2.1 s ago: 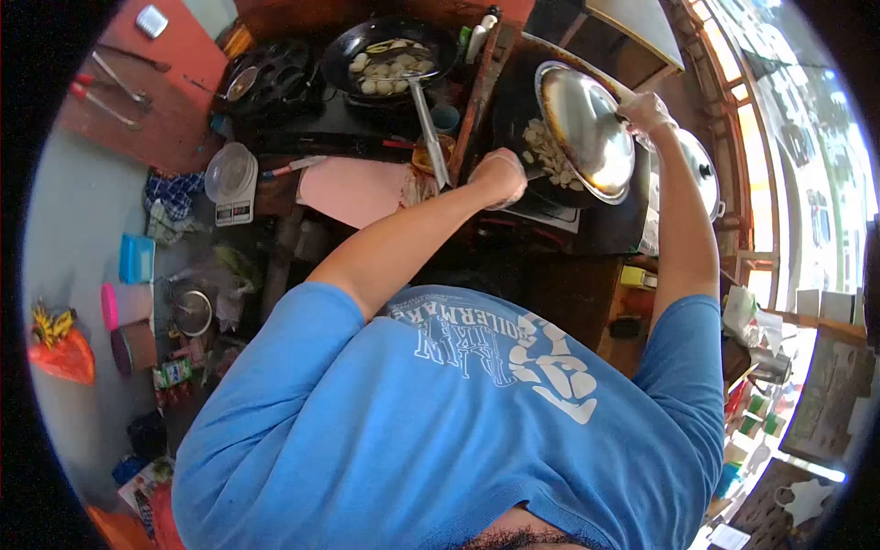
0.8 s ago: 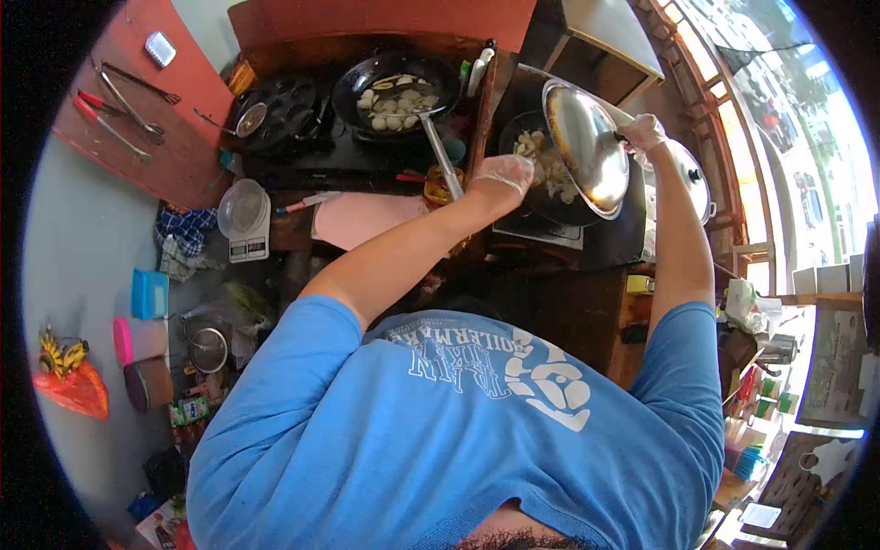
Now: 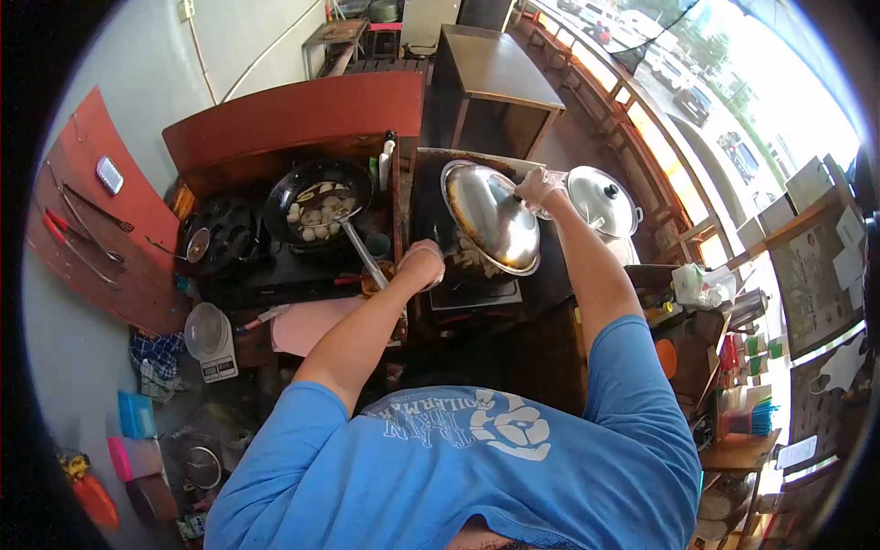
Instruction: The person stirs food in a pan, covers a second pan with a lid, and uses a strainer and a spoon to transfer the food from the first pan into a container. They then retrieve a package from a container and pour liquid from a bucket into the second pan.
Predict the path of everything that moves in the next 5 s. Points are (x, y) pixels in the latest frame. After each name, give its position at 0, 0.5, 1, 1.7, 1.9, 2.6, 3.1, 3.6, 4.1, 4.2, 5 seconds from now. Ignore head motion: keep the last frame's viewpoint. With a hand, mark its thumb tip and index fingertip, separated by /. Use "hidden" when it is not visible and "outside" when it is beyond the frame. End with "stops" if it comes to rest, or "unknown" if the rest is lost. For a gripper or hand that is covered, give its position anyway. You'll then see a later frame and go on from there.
metal spatula with pink handle tip: (451, 253) (452, 252) (451, 253) (449, 236) (444, 238) (429, 244) (437, 250) (433, 239) (429, 229) (426, 229) (410, 228)
left hand: (422, 268)/(422, 268) (428, 270)/(426, 266) (426, 266)/(428, 263) (440, 251)/(434, 251) (430, 231)/(430, 234) (404, 268)/(403, 263) (424, 253)/(423, 255) (412, 240)/(410, 242) (417, 253)/(419, 251) (412, 248)/(413, 246) (395, 246)/(396, 246)

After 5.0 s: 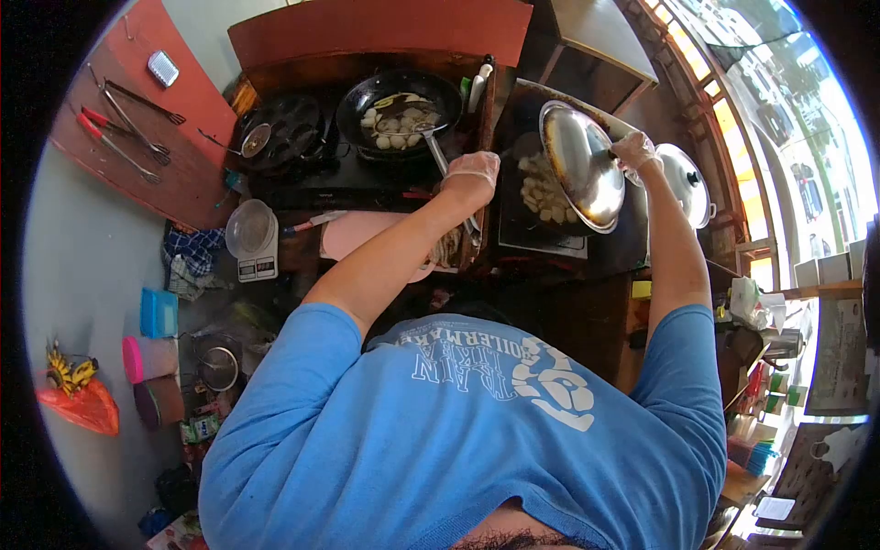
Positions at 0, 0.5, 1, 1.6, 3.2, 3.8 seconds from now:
metal spatula with pink handle tip: (503, 155) (499, 165) (514, 193) (517, 175) (526, 181) (520, 179)
left hand: (484, 170)/(484, 171) (477, 175)/(476, 177) (489, 206)/(491, 201) (496, 183)/(495, 185) (518, 177)/(509, 181) (480, 184)/(490, 171)

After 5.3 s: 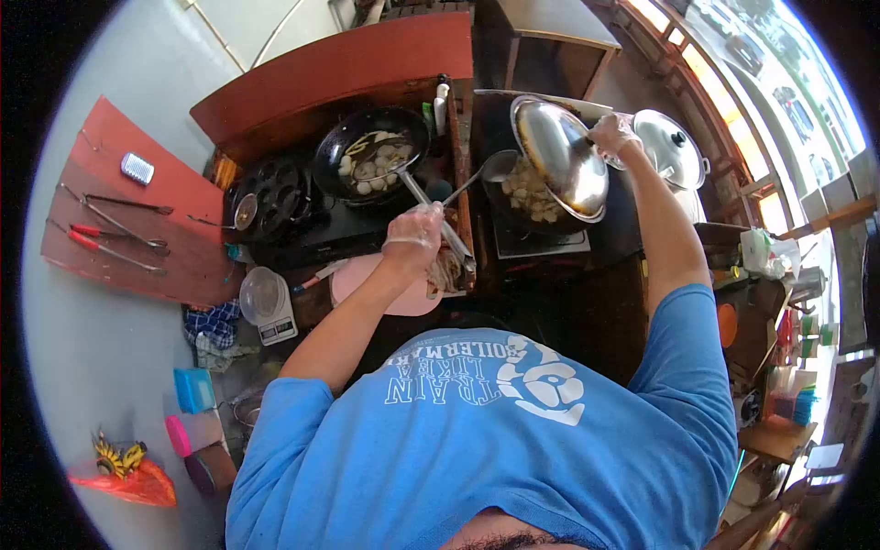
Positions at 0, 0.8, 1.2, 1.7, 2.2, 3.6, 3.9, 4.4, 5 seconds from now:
domed steel wok lid with black knob: (560, 157) (542, 173) (526, 176) stops
metal spatula with pink handle tip: (463, 186) (315, 210) (297, 217) (313, 158) (319, 174) (303, 154) (319, 153) (339, 180) (315, 168)
long-handled wire mesh strainer: (411, 183) (411, 183) (411, 183) (414, 183) (408, 177) (414, 156) (425, 155) (415, 175) (409, 161)
left hand: (438, 214)/(436, 205) (300, 268)/(297, 263) (279, 268)/(278, 265) (282, 184)/(283, 179) (280, 178)/(282, 178) (261, 175)/(264, 173) (279, 171)/(283, 172) (305, 187)/(306, 186) (266, 188)/(269, 183)
right hand: (595, 141)/(596, 137) (557, 132)/(563, 132) (539, 143)/(547, 138) (429, 244)/(460, 238) (420, 254)/(425, 252) (400, 225)/(409, 241) (411, 225)/(415, 227) (402, 241)/(410, 238) (405, 225)/(420, 242)

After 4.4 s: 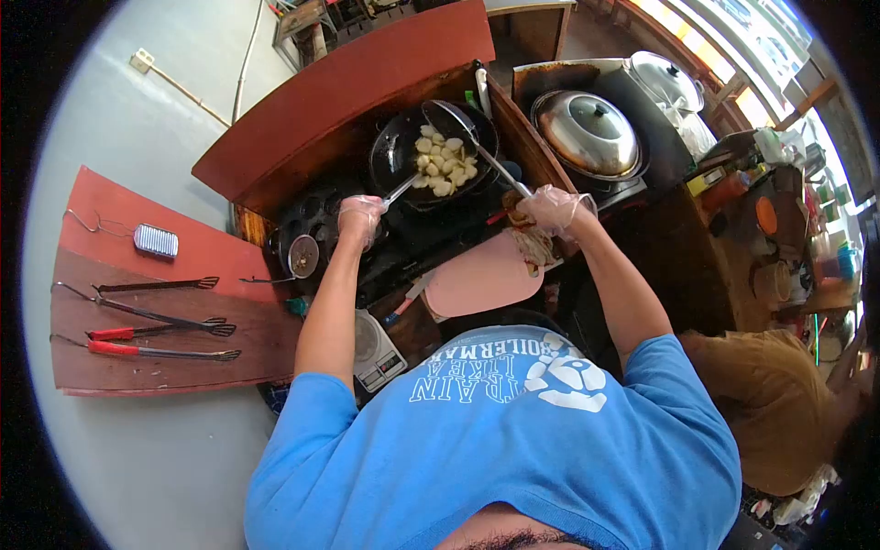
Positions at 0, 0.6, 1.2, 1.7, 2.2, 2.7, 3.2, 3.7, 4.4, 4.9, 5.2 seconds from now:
metal spatula with pink handle tip: (400, 190) (381, 180) (357, 166) (403, 197) (390, 177) (363, 167) (388, 187) stops
long-handled wire mesh strainer: (491, 159) (495, 144) (505, 144) (497, 163) (501, 149) (506, 136) (497, 156) stops
crumpled clear food packet with red trim: (535, 249) (535, 249) (535, 249) (535, 249) (535, 249) (535, 249) (535, 249) (535, 249) (533, 254) (489, 276) (491, 277)
left hand: (383, 201)/(383, 199) (351, 208)/(350, 202) (343, 192)/(341, 190) (379, 209)/(375, 208) (365, 199)/(365, 192) (350, 193)/(350, 192) (374, 193)/(362, 200) (474, 276)/(467, 270) (535, 252)/(531, 248) (491, 281)/(480, 281) (423, 293)/(411, 279)
right hand: (534, 217)/(537, 213) (558, 193)/(581, 204) (546, 198)/(556, 202) (540, 212)/(555, 226) (553, 196)/(575, 208) (548, 194)/(556, 202) (568, 180)/(581, 177) (585, 183)/(603, 173) (564, 282)/(569, 285) (492, 265)/(496, 268) (492, 256)/(494, 263)

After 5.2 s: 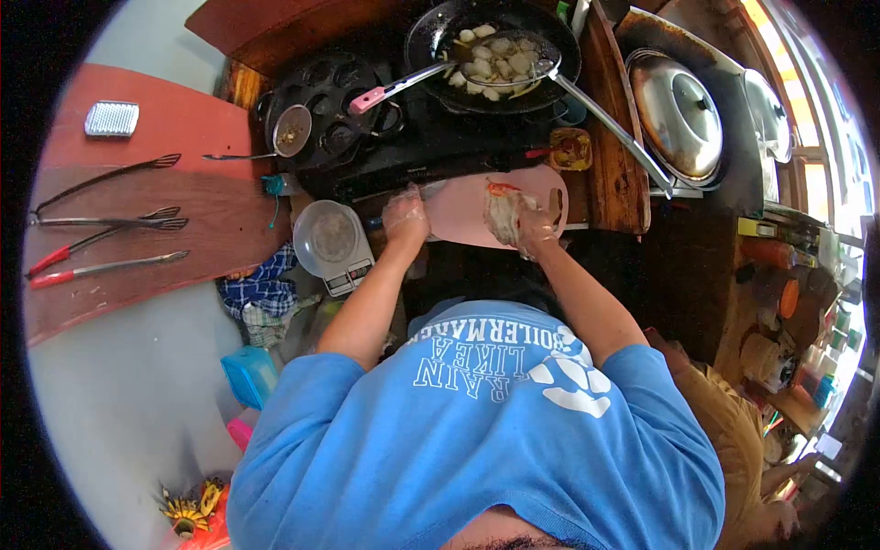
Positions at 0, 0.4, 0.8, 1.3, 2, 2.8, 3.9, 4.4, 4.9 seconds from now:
crumpled clear food packet with red trim: (506, 214) (524, 209) stops
clear plastic bag of food packages: hidden hidden hidden (393, 409) (393, 409) (397, 410) (399, 407) (400, 390) (401, 400)
left hand: (423, 208)/(414, 186) (419, 214)/(411, 199) (451, 209)/(430, 188) (365, 380)/(371, 356) (409, 444)/(410, 440) (407, 434)/(408, 436) (387, 407)/(377, 408) (375, 393)/(368, 395) (376, 402)/(370, 404)
right hand: (517, 193)/(515, 198) (535, 201)/(539, 193) (452, 283)/(459, 255) (430, 407)/(429, 406) (407, 405)/(407, 397) (362, 427)/(362, 423) (343, 439)/(347, 431) (348, 429)/(349, 428) (349, 434)/(352, 430)

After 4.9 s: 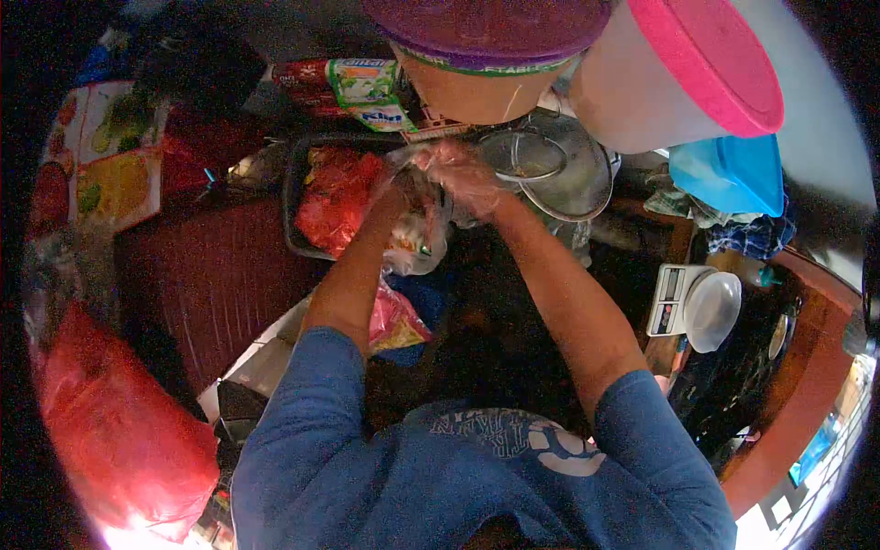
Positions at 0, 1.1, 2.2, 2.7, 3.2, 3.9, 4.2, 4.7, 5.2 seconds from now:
red, white and yellow printed food package: (407, 245) (398, 200) (670, 539) (678, 535) (577, 425) hidden hidden hidden hidden
left hand: (422, 175)/(415, 158) (393, 216)/(387, 192) outside/(677, 530) (677, 541)/(688, 521) (582, 423)/(553, 402) (465, 214)/(444, 207) (520, 239)/(508, 218) (580, 355)/(582, 335) (706, 477)/(713, 463)
right hand: (419, 162)/(417, 161) (432, 189)/(431, 171) (668, 543)/(670, 533) (681, 543)/(681, 532) (610, 454)/(603, 430) (624, 489)/(625, 475) outside (552, 507)/(549, 505) (553, 500)/(544, 497)

